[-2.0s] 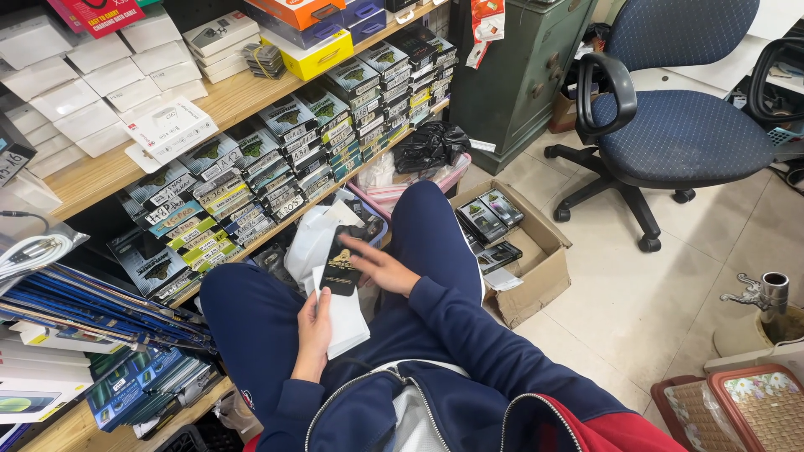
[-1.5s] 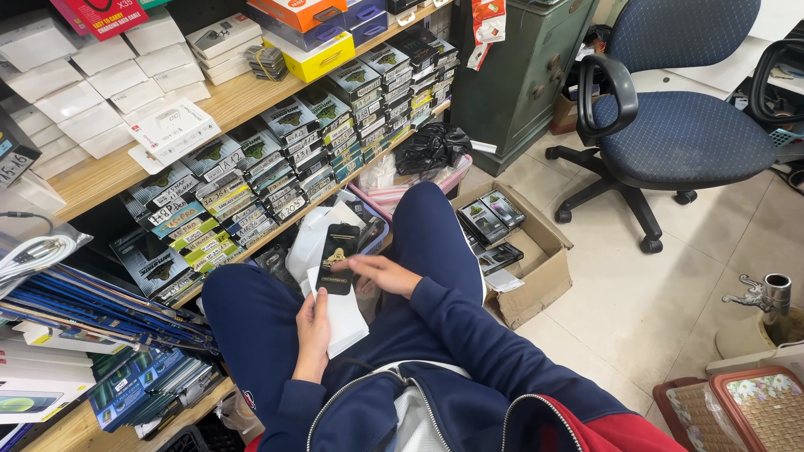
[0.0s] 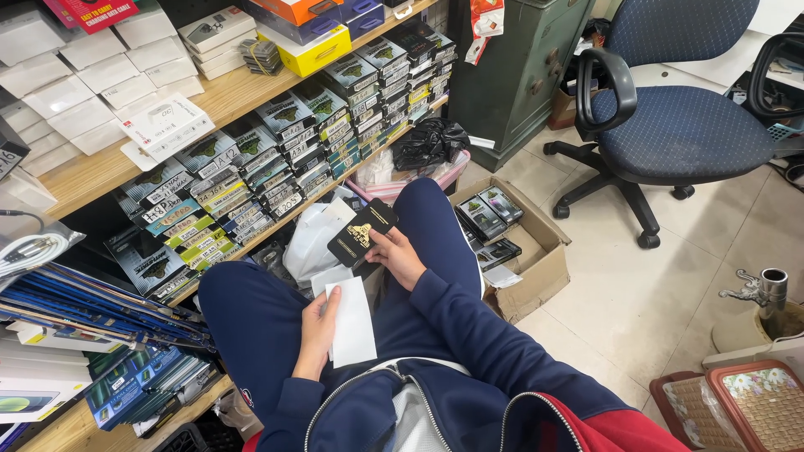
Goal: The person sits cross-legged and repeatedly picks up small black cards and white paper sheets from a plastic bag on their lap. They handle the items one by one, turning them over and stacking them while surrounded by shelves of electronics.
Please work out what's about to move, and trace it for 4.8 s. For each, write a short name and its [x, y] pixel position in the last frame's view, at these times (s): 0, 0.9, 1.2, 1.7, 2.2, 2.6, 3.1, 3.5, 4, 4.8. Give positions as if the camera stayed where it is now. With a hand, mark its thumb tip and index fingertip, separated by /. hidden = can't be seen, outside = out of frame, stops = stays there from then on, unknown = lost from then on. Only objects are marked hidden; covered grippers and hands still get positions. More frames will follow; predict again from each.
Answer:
black screen protector card with gold emblem: [362, 234] [354, 243] [354, 245] [354, 239] [353, 247] [355, 245] [358, 240] [357, 237] [348, 250] [349, 256]
right hand: [369, 232]/[365, 232] [359, 239]/[358, 239] [360, 240]/[358, 240] [360, 236]/[357, 235] [357, 244]/[354, 243] [364, 238]/[360, 239] [363, 234]/[361, 236] [364, 232]/[361, 233] [354, 246]/[351, 247] [353, 250]/[351, 252]

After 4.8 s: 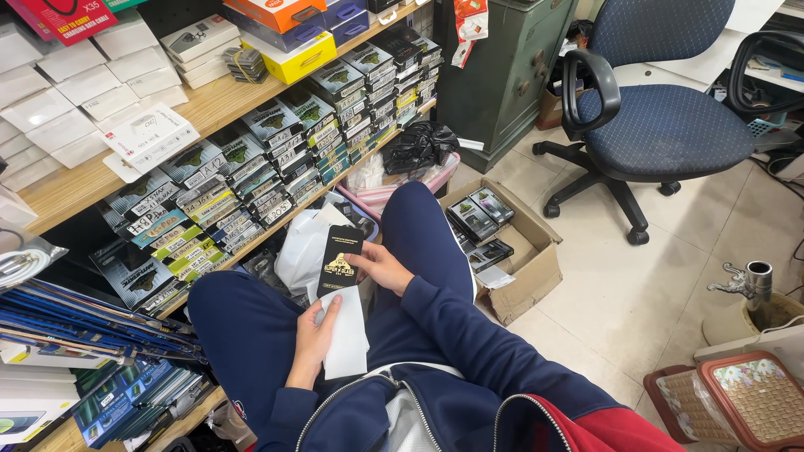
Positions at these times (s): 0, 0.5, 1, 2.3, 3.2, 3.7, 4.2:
right hand: [344, 256]/[342, 258] [346, 260]/[342, 263] [348, 263]/[345, 233] [346, 268]/[339, 248] stops

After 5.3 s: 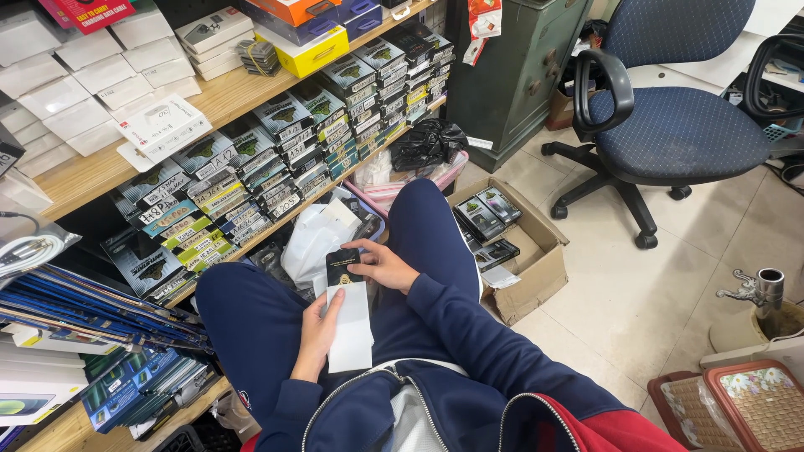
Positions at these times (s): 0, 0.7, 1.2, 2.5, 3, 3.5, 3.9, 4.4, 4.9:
white paper sleeve: [349, 326] [351, 326] [350, 326] [350, 325] [346, 315] [345, 317] [345, 315] [344, 299] [396, 215]
stack of white paper sleeves: [319, 286] [320, 286] [319, 286] [318, 287] [367, 334] [367, 334] [367, 334] [350, 343] [344, 311]
left hand: [351, 289]/[353, 287] [350, 288]/[352, 287] [350, 289]/[352, 286] [346, 289]/[349, 287] [347, 288]/[349, 286] [346, 286]/[349, 286] [342, 288]/[345, 288] [341, 288]/[344, 287] [327, 284]/[348, 286]
right hand: [350, 268]/[342, 248] [350, 268]/[342, 248] [350, 268]/[342, 248] [348, 286]/[340, 255] [346, 276]/[340, 247] [347, 277]/[341, 256] [345, 284]/[341, 278] [347, 267]/[343, 261] [410, 198]/[415, 184]

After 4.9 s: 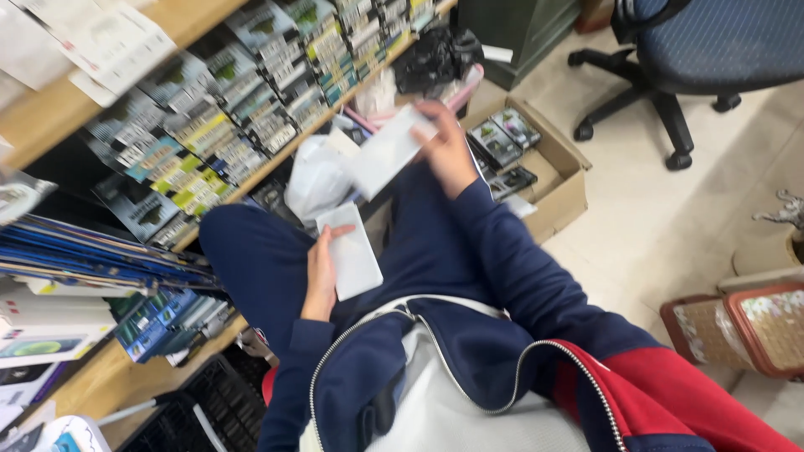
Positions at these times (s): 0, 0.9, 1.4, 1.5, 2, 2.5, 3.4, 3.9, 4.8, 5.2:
white paper sleeve: [391, 151] [515, 204] [520, 217] stops
left hand: [330, 225]/[353, 225] [328, 227]/[352, 228] [337, 232]/[354, 226] [339, 236]/[354, 228] stops
right hand: [416, 124]/[421, 106] [523, 216]/[531, 211] [505, 174]/[509, 169] [491, 141]/[494, 132] [349, 211]/[344, 206] [353, 217]/[345, 209] stops

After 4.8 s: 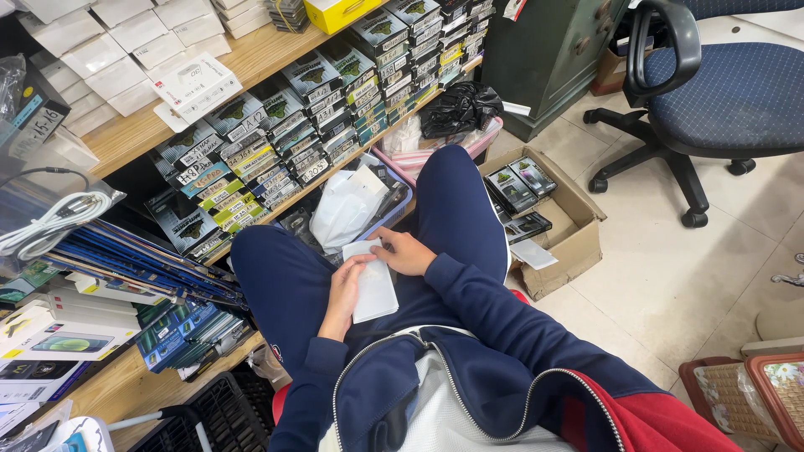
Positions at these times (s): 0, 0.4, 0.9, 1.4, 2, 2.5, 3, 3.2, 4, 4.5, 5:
stack of white paper sleeves: [372, 281] [372, 282] [372, 281] [372, 281] [371, 282] [371, 282] [372, 274] [371, 275] [370, 293] [374, 304] [359, 246]
white paper sleeve: hidden hidden hidden hidden hidden hidden [368, 266] [369, 269] [377, 241] [375, 255] [379, 267]
left hand: [363, 266]/[376, 257] [364, 266]/[376, 257] [363, 265]/[376, 257] [364, 266]/[376, 258] [364, 266]/[375, 255] [364, 267]/[369, 251] [367, 257]/[343, 238] [369, 259]/[338, 233] [355, 254]/[355, 239] [372, 256]/[372, 251] [382, 260]/[381, 258]
right hand: [374, 247]/[369, 240] [374, 248]/[369, 240] [374, 248]/[369, 241] [374, 248]/[369, 241] [374, 247]/[369, 239] [374, 247]/[369, 238] [377, 234]/[373, 222] [371, 241]/[370, 226] [388, 216]/[390, 206] [391, 207]/[382, 211] [385, 215]/[389, 222]

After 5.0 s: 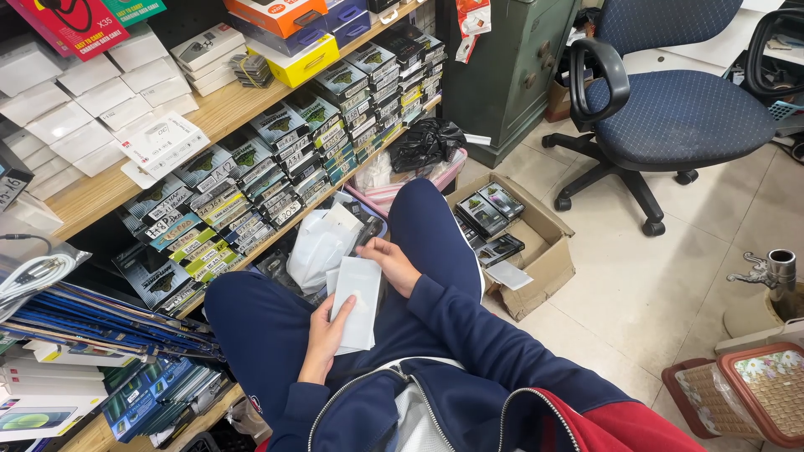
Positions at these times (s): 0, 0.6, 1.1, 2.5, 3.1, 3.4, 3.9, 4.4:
black screen protector card with gold emblem: hidden hidden [362, 251] [367, 268] [351, 260] [353, 262] stops
stack of white paper sleeves: [334, 284] [330, 286] [331, 288] [358, 330] stops
white paper sleeve: [357, 303] [353, 311] [356, 301] [340, 290] [328, 289] stops
left hand: [358, 295]/[357, 294] [355, 293]/[358, 299] [354, 293]/[356, 307] [350, 294]/[356, 307] [337, 294]/[346, 302] [341, 291]/[349, 300] stops
right hand: [359, 250]/[364, 257] [349, 267]/[346, 271] [353, 250]/[356, 250] [365, 237]/[362, 209] [342, 270]/[331, 266] [348, 264]/[334, 248] [348, 266]/[336, 235] [354, 258]/[345, 235]

